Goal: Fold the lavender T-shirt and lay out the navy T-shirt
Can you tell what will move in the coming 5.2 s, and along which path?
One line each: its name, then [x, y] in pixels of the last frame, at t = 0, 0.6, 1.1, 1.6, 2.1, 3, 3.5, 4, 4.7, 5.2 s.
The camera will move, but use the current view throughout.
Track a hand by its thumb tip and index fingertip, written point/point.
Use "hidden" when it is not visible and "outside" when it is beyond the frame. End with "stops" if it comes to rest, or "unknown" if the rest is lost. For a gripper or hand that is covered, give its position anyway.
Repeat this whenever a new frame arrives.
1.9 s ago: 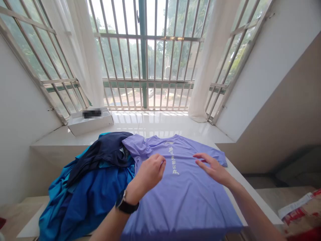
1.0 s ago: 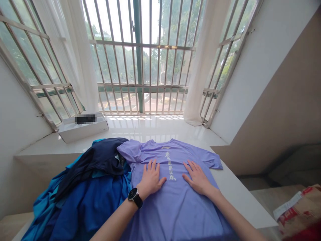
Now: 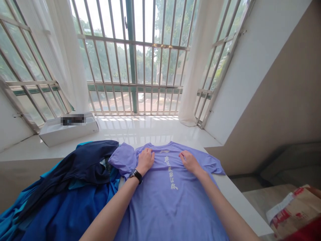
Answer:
lavender T-shirt: [172, 190] [169, 188] [169, 188] [169, 187] [170, 190] [169, 191] [170, 190] [167, 201] [173, 208] [174, 208]
left hand: [153, 153]/[152, 151] [157, 160]/[149, 148] [154, 154]/[150, 149] [157, 159]/[149, 149] [165, 172]/[160, 160] [176, 212]/[170, 188] outside/[136, 235] outside outside outside
right hand: [180, 155]/[178, 158] [166, 156]/[170, 147] [158, 151]/[157, 148] [160, 151]/[160, 145] [176, 163]/[180, 155] [177, 163]/[181, 156] [178, 161]/[183, 154] [178, 161]/[183, 156] outside outside

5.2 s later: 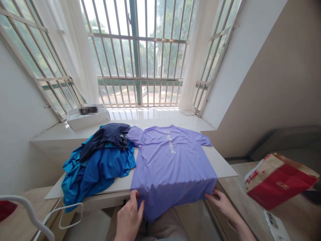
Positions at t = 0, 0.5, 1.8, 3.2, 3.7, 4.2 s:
lavender T-shirt: [173, 162] [172, 163] [170, 148] [173, 165] stops
left hand: [139, 200]/[138, 196] [151, 199]/[149, 202] [170, 171]/[168, 157] [100, 199]/[102, 196] unknown
right hand: [206, 193]/[205, 191] [214, 178]/[212, 173] [202, 154]/[201, 151] [267, 184]/[254, 173] [270, 185]/[260, 175] [263, 169]/[259, 162]

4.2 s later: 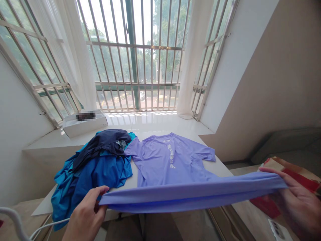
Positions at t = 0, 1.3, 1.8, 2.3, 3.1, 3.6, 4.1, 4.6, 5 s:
lavender T-shirt: [170, 173] hidden [175, 188] [180, 183] [168, 172] [168, 170] stops

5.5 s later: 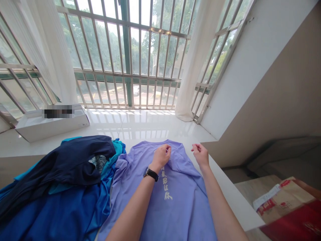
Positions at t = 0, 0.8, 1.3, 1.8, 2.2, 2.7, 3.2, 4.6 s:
left hand: [170, 149]/[172, 148] [171, 158]/[170, 155] [169, 149]/[170, 148] [168, 156]/[166, 161] [167, 158]/[168, 156] [168, 156]/[170, 153] [178, 156]/[178, 153] [171, 152]/[169, 150]

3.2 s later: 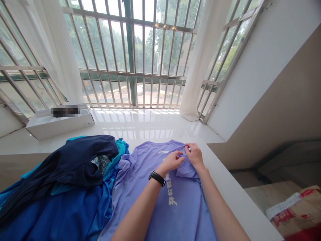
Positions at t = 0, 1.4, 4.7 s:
left hand: [183, 159]/[183, 155] [175, 154]/[173, 152] [180, 155]/[174, 154]
right hand: [186, 147]/[184, 146] [199, 181]/[198, 180] outside

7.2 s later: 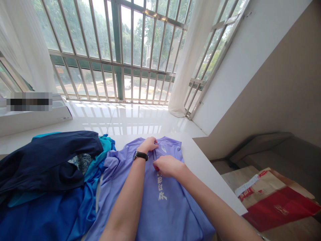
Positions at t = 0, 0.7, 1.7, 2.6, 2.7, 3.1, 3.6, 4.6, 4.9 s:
left hand: [157, 147]/[157, 145] [155, 146]/[157, 145] [166, 142]/[167, 141] [182, 143]/[178, 144] [181, 140]/[177, 142] [178, 137]/[177, 138] [158, 147]/[156, 147] [153, 145]/[153, 145] [154, 146]/[153, 146]
right hand: [160, 171]/[156, 171] [157, 183]/[154, 181] [200, 207]/[196, 201] [183, 162]/[183, 167] [184, 164]/[184, 169] [186, 162]/[187, 168] [189, 161]/[189, 159] [176, 145]/[174, 143] [175, 143]/[172, 140]

